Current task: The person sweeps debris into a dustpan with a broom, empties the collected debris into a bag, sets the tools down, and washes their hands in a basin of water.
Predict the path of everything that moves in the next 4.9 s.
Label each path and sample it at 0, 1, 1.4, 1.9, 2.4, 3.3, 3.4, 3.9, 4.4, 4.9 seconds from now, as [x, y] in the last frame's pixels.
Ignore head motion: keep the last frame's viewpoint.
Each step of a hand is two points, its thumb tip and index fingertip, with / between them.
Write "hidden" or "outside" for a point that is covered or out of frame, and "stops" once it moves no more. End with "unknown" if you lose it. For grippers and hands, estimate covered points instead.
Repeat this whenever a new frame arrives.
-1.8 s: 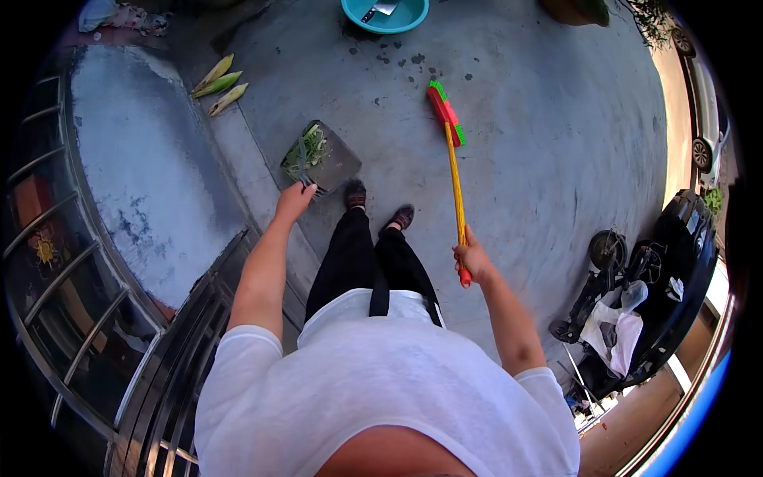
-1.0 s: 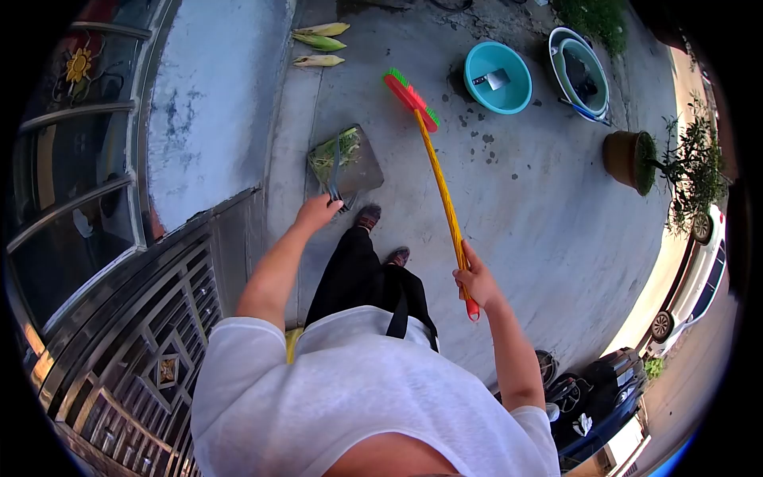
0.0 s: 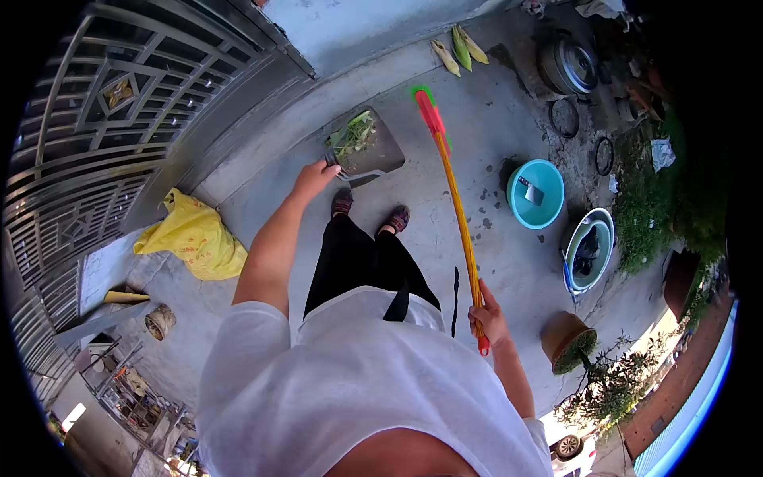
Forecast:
red and green broom with yellow handle: [451, 179] [359, 214] [319, 193] [268, 141] [256, 123] stops
gray long-handled dustpan: [364, 147] [258, 239] [214, 296] [188, 295] [155, 261] [154, 250] [147, 262] [130, 293] [117, 319] [114, 337]
yellow woven sack: [197, 238] [197, 238] [197, 238] [197, 238] [197, 238] [191, 239] [194, 243] [194, 256] [190, 267] [190, 270]
pile of green vegetable scraps: [352, 134] [282, 207] [250, 267] [227, 279] [213, 238] [210, 233] [205, 239] [176, 267] [167, 283] [162, 296]
left hand: [338, 168]/[326, 174] [262, 253]/[264, 258] [225, 301]/[233, 307] [194, 307]/[201, 308] [157, 270]/[163, 266] [162, 259]/[165, 258] [161, 267]/[164, 265] [162, 292]/[165, 289] [153, 280]/[155, 275] [155, 287]/[157, 281]
right hand: [473, 310]/[481, 281] [361, 347]/[366, 317] [261, 250]/[260, 259] [181, 115]/[176, 129] [170, 275]/[181, 269] [141, 247]/[134, 239] [129, 250]/[122, 246] [70, 282]/[74, 269] [117, 336]/[113, 326] [126, 363]/[122, 354]

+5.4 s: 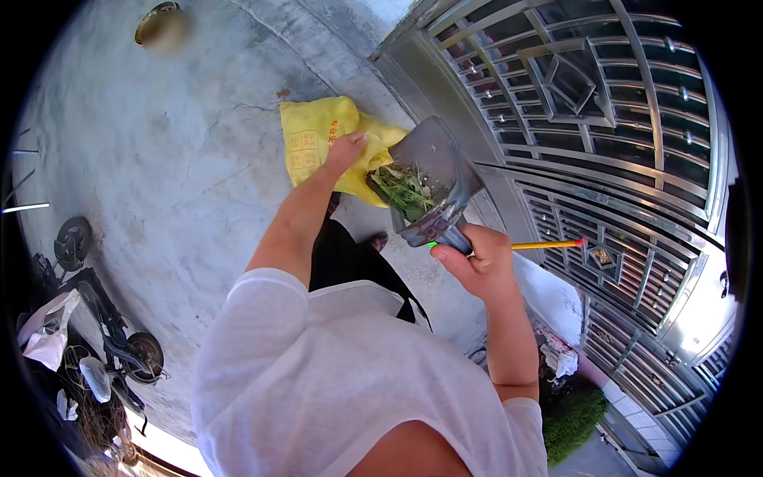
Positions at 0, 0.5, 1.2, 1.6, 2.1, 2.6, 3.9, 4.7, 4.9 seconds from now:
gray long-handled dustpan: [426, 176] [419, 154] [416, 158] [433, 173] [461, 222] [507, 197] [445, 136] [443, 166] [448, 196]
yellow woven sack: [334, 143] [338, 144] [343, 146] [343, 148] [356, 116] [351, 28] [332, 37] stops
pile of green vegetable scraps: [404, 190] [395, 178] [381, 158] [381, 158] hidden hidden hidden hidden hidden
left hand: [364, 138]/[362, 135] [366, 134]/[366, 132] [349, 134]/[351, 134] [338, 133]/[339, 132] [343, 23]/[349, 24] unknown
right hand: [432, 256]/[464, 252] [440, 189]/[466, 190] [472, 183]/[500, 191] [553, 223]/[555, 234] [601, 310]/[584, 313] [575, 260]/[566, 269] [475, 185]/[464, 195] [428, 152]/[421, 162] [427, 173]/[427, 179]

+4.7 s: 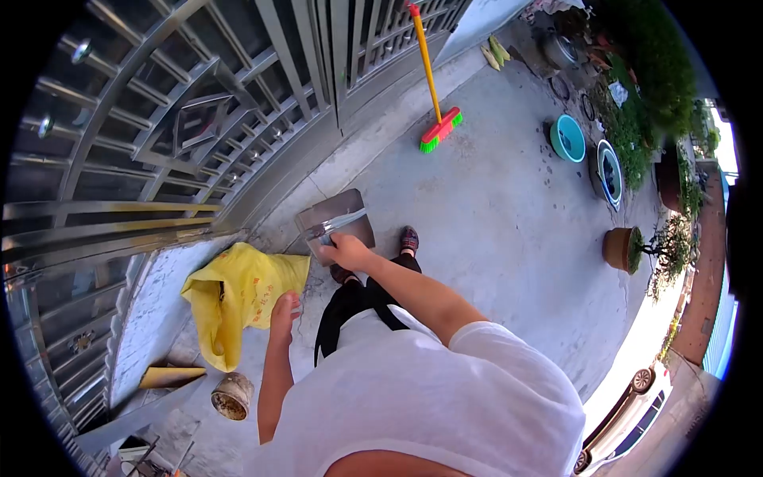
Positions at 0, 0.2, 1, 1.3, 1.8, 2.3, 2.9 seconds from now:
gray long-handled dustpan: [335, 224] [366, 214] [419, 179] [426, 177] [488, 152] hidden hidden
left hand: [288, 296]/[292, 292] [337, 240]/[345, 241] [385, 185]/[390, 194] [406, 191]/[399, 199] [492, 139]/[483, 143] [571, 94]/[567, 94] [578, 130]/[573, 129]
right hand: [322, 249]/[334, 247] [342, 259]/[349, 247] [531, 285]/[529, 289] [540, 270]/[537, 273] [592, 202]/[588, 205] [607, 162]/[603, 162] [594, 153]/[590, 153]

